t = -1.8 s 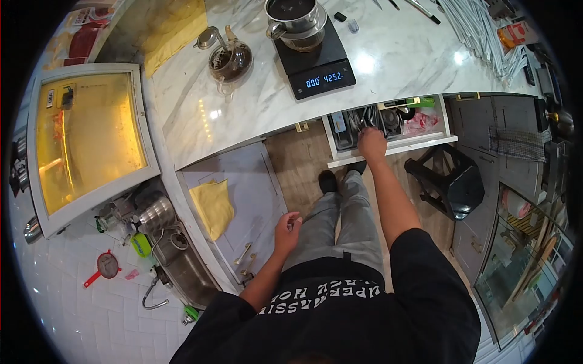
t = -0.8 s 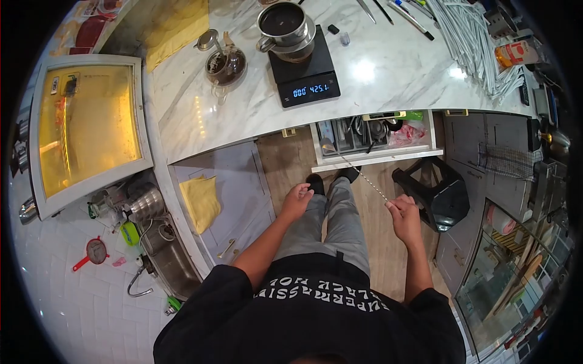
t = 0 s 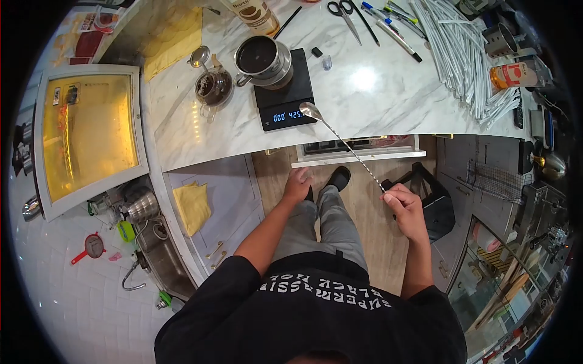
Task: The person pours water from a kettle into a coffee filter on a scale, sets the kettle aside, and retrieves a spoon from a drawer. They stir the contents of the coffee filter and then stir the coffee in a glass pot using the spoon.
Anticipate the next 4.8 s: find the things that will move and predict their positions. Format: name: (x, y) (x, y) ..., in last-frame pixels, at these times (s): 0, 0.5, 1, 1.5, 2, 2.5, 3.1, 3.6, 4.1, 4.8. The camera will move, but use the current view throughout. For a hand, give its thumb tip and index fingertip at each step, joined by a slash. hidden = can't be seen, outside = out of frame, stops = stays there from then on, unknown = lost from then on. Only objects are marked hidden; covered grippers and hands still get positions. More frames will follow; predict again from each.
long twisted metal bar spoon: (347, 147) (351, 145) (345, 143) (318, 78) (282, 61) (250, 45) (190, 39) (232, 45) (236, 33) (250, 37)
white cutlery drawer: (357, 151) (357, 141) (350, 139) hidden hidden hidden hidden hidden hidden hidden
left hand: (312, 176)/(308, 166) (308, 164)/(303, 150) (307, 154)/(300, 139) (271, 178)/(268, 166) (231, 144)/(234, 127) (225, 98)/(226, 77) (228, 88)/(231, 80) (230, 85)/(235, 81) stops
right hand: (386, 197)/(381, 199) (395, 194)/(391, 196) (393, 193)/(388, 196) (398, 165)/(396, 170) (392, 125)/(396, 132) (333, 68)/(354, 80) (202, 31)/(222, 16) (237, 46)/(240, 42) (244, 36)/(242, 29) (260, 37)/(260, 33)

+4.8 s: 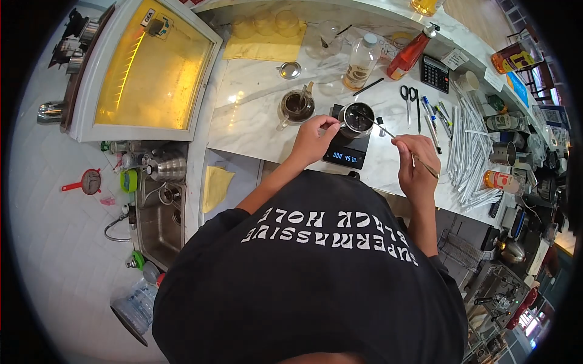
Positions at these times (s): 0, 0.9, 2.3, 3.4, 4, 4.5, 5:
right hand: (398, 141)/(400, 141) (402, 137)/(404, 136) (405, 140)/(405, 141) stops

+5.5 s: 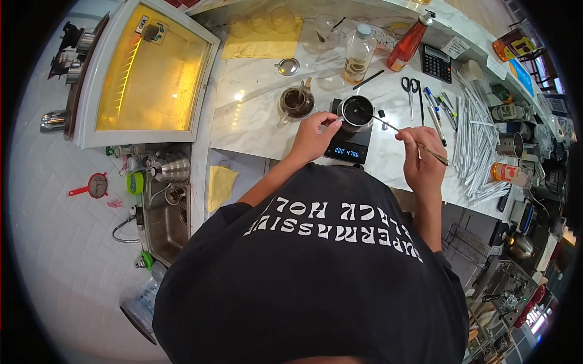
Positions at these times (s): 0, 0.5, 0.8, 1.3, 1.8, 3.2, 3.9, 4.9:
left hand: (339, 124)/(337, 120) (339, 123)/(337, 119) (339, 124)/(337, 120) (338, 124)/(336, 120) (337, 124)/(336, 119) (337, 124)/(335, 119) (340, 126)/(337, 119) (338, 136)/(334, 120)

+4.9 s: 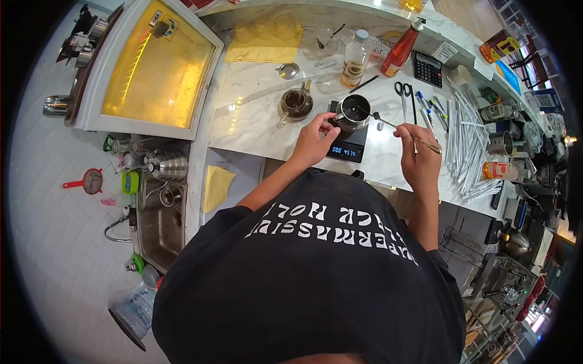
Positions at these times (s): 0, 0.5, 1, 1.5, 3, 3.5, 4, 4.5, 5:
long twisted metal bar spoon: (394, 126) (390, 128) (393, 125) (394, 130) (398, 126) (398, 126) (396, 126) (393, 124) (381, 119)
left hand: (338, 131)/(334, 116) (339, 137)/(334, 117) (338, 136)/(334, 117) (336, 132)/(334, 117) (337, 132)/(333, 118) (334, 133)/(331, 119) (334, 134)/(331, 120) (331, 134)/(328, 120) (329, 137)/(327, 126)
right hand: (400, 129)/(401, 129) (395, 131)/(396, 130) (398, 129)/(399, 129) (399, 133)/(399, 132) (422, 133)/(409, 129) (421, 131)/(411, 126) (423, 134)/(415, 128) (429, 139)/(416, 134) (413, 131)/(401, 127)

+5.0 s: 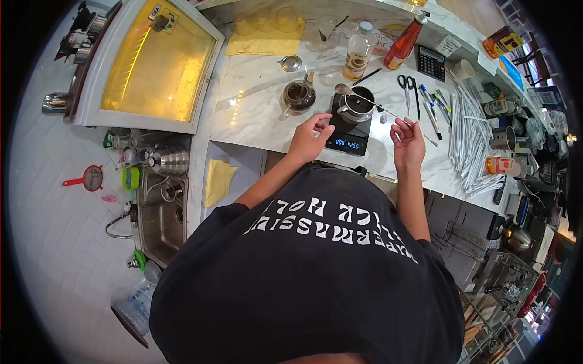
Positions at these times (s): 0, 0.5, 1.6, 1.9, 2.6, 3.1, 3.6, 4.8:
long twisted metal bar spoon: (385, 111) (380, 108) (375, 106) (372, 104) (368, 104) (368, 103) (364, 103) hidden
right hand: (417, 124)/(405, 119) (410, 119)/(398, 117) (406, 116)/(393, 112) (404, 113)/(392, 109) (397, 110)/(385, 105) (397, 113)/(386, 110) (380, 132)/(370, 132) (143, 58)/(142, 64)

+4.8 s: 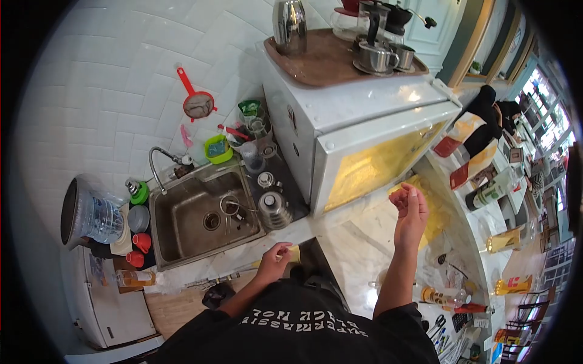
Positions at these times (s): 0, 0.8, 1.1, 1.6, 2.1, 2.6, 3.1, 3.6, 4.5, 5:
small steel gooseneck kettle: (266, 181) (266, 181) (266, 181) (266, 181) (266, 181) (266, 181) (271, 182) (268, 181) (257, 192) (298, 278)
left hand: (291, 254)/(290, 245) (286, 239)/(286, 232) (266, 239)/(267, 231) (231, 250)/(231, 242) (232, 249)/(231, 243) (229, 242)/(230, 237) (221, 249)/(222, 243) (220, 245)/(220, 240) (221, 251)/(222, 245) (242, 263)/(244, 255)
right hand: (413, 191)/(402, 185) (410, 156)/(399, 149) (374, 204)/(365, 198) (284, 205)/(280, 203) (284, 201)/(288, 188) (286, 202)/(291, 196) (275, 180)/(282, 179) (273, 178)/(276, 177) (275, 189)/(276, 180) (318, 285)/(320, 272)

